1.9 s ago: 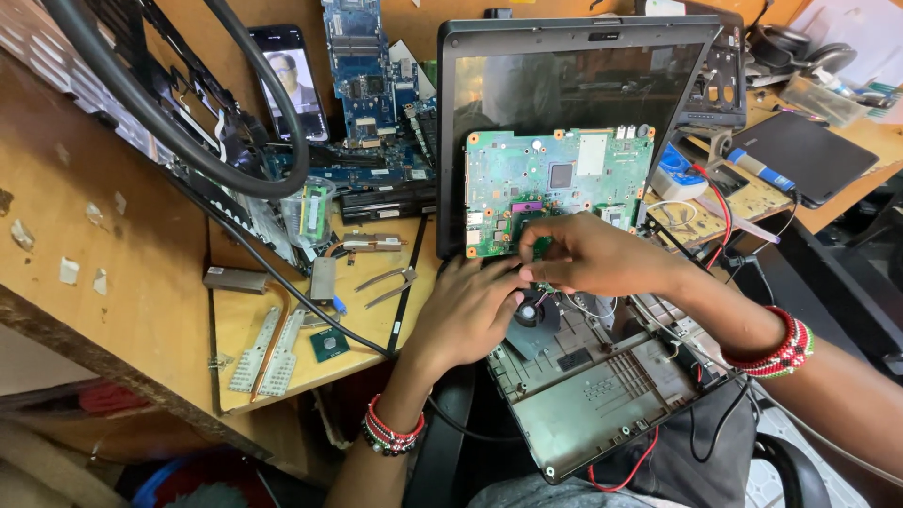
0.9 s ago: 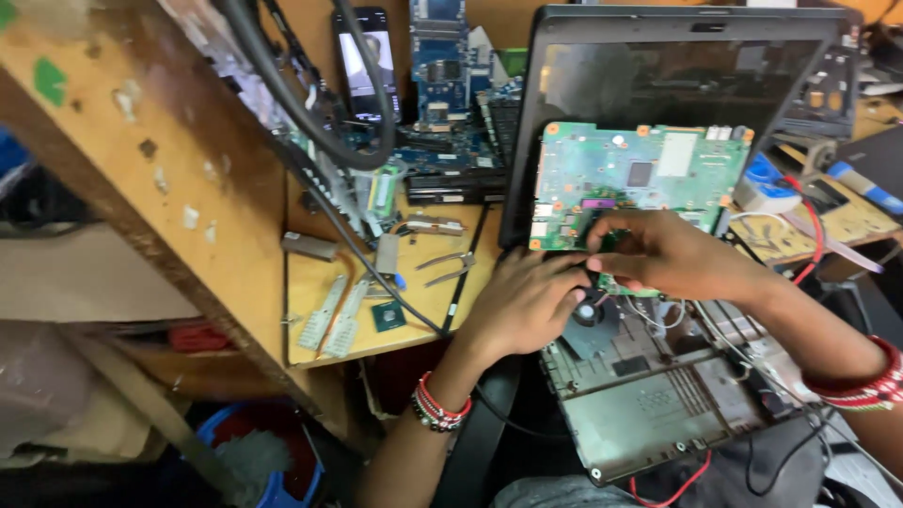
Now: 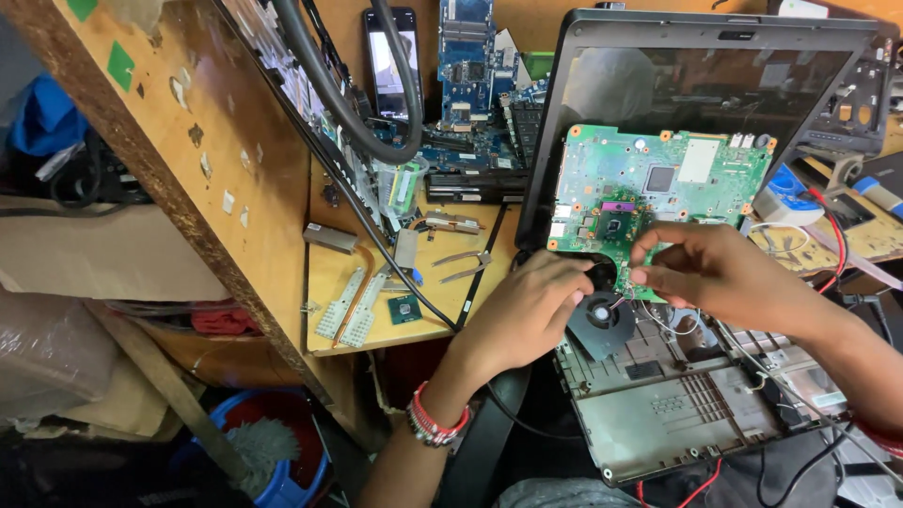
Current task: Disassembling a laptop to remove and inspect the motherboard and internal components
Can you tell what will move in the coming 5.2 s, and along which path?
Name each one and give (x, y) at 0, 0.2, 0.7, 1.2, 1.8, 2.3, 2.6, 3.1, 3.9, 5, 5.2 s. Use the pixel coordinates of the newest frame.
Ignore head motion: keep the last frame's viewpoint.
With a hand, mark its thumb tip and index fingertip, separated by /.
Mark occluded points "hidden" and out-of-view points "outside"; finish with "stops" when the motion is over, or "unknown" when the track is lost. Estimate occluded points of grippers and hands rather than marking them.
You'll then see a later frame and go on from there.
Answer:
small heatsink with copper pipe: (435, 226) (435, 226) (435, 226) (475, 228) (570, 182) (662, 218) (660, 218) (655, 221) (652, 220) (652, 219) (663, 218)
left hand: (576, 293)/(585, 294) (529, 285)/(536, 266) (435, 240)/(438, 216) (427, 238)/(429, 199) (498, 221)/(498, 184) (571, 245)/(590, 221) (573, 250)/(586, 229) (573, 254)/(584, 231) (571, 234)/(580, 234) (571, 232)/(576, 232) (581, 227)/(570, 219)
right hand: (633, 280)/(633, 282) (657, 289)/(659, 294) (681, 300)/(673, 292) (685, 303)/(681, 300) (705, 267)/(703, 260) (731, 203)/(760, 175) (718, 201)/(759, 172) stops

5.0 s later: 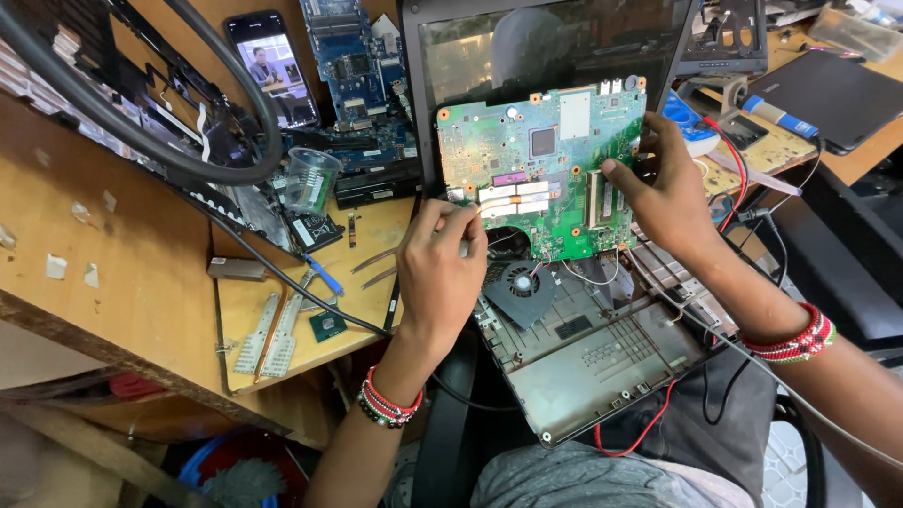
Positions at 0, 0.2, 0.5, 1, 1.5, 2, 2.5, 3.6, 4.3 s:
small heatsink with copper pipe: (492, 203) (494, 202) (494, 201) (498, 197) (498, 198) (494, 202) (495, 203) (496, 201) (377, 192)
left hand: (470, 217)/(474, 217) (477, 211)/(464, 205) (485, 207)/(433, 184) (500, 198)/(444, 181) (501, 198)/(447, 181) (493, 255)/(441, 234) (482, 251)/(456, 252) (486, 250)/(454, 247) (382, 242)/(370, 252)
right hand: (607, 162)/(642, 121) (607, 162)/(641, 121) (608, 163)/(644, 119) (541, 203)/(655, 109) (530, 198)/(647, 109) (537, 200)/(651, 110) (559, 206)/(649, 117) (570, 191)/(644, 124) (577, 197)/(648, 124)

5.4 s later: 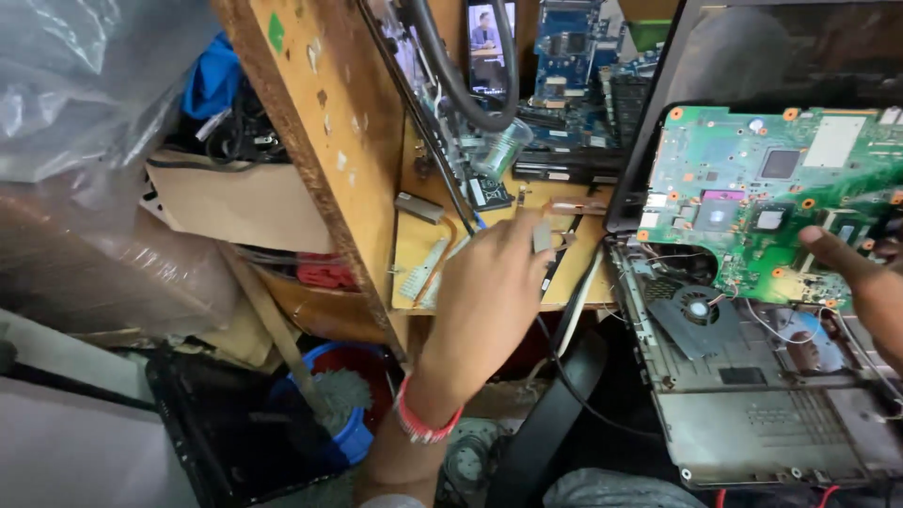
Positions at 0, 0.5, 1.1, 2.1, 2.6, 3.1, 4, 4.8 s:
large heatsink with perforated plate and copper pipe: (437, 258) (444, 242) (436, 241) (648, 209) (651, 205) (669, 212) (697, 212) (710, 216)
left hand: (539, 257)/(527, 226) (452, 279)/(437, 247) (448, 304)/(425, 253) (604, 290)/(578, 234) (653, 246)/(663, 243) (632, 210)/(640, 206) (676, 209)/(669, 207) (699, 210)/(696, 204)
right hand: (864, 249)/(821, 238) (836, 227)/(893, 185) (867, 233)/outside (817, 276)/(830, 250) (721, 328)/(749, 321) (865, 229)/(887, 215) (820, 225)/(895, 180) (862, 197)/(867, 174)

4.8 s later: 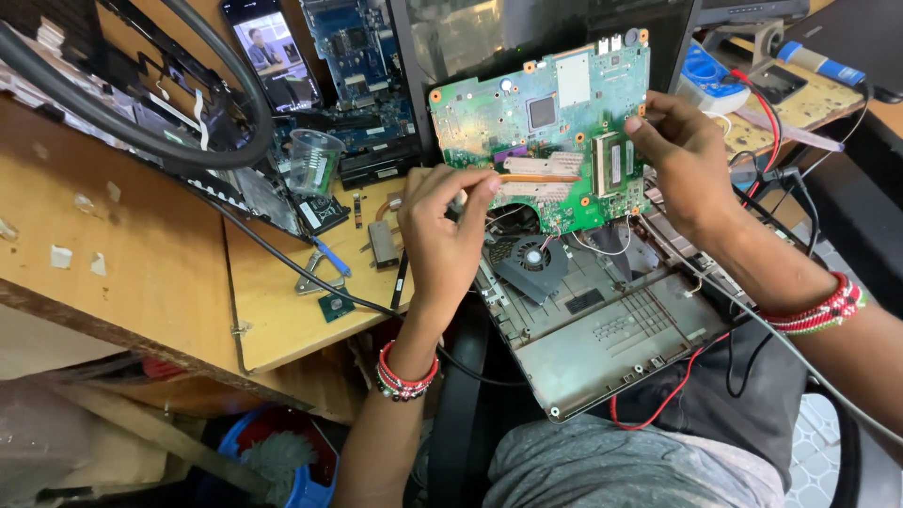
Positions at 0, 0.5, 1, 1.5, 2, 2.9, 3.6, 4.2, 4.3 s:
green laptop motherboard: (543, 133) (549, 129) (553, 130) (557, 132) (559, 131) stops
large heatsink with perforated plate and copper pipe: (519, 178) (506, 156) (514, 166) (526, 173) stops
left hand: (497, 181)/(495, 175) (469, 174)/(470, 173) (482, 182)/(481, 173) (484, 180)/(490, 185) (493, 181)/(495, 189) (490, 180)/(481, 184) (495, 188)/(483, 183) (496, 185)/(482, 179) (498, 189)/(474, 185)
right hand: (630, 122)/(629, 100) (642, 117)/(643, 107) (648, 118)/(648, 110) (653, 119)/(656, 109) (654, 121)/(661, 110) stops

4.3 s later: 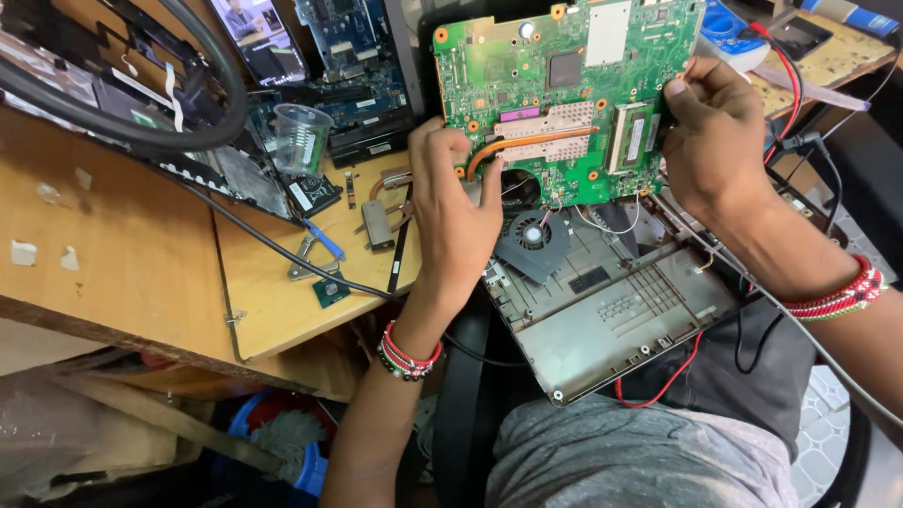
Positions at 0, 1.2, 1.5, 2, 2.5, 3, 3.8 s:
left hand: (494, 159)/(466, 156) (518, 149)/(465, 119) (520, 152)/(466, 111) (520, 151)/(464, 93) (515, 148)/(457, 85) (516, 156)/(452, 85) (517, 157)/(460, 94)
right hand: (668, 84)/(670, 71) (582, 124)/(671, 57) (592, 125)/(667, 67) (788, 166)/(815, 141) (582, 336)/(554, 302) (529, 251)/(512, 208) (504, 236)/(509, 221)

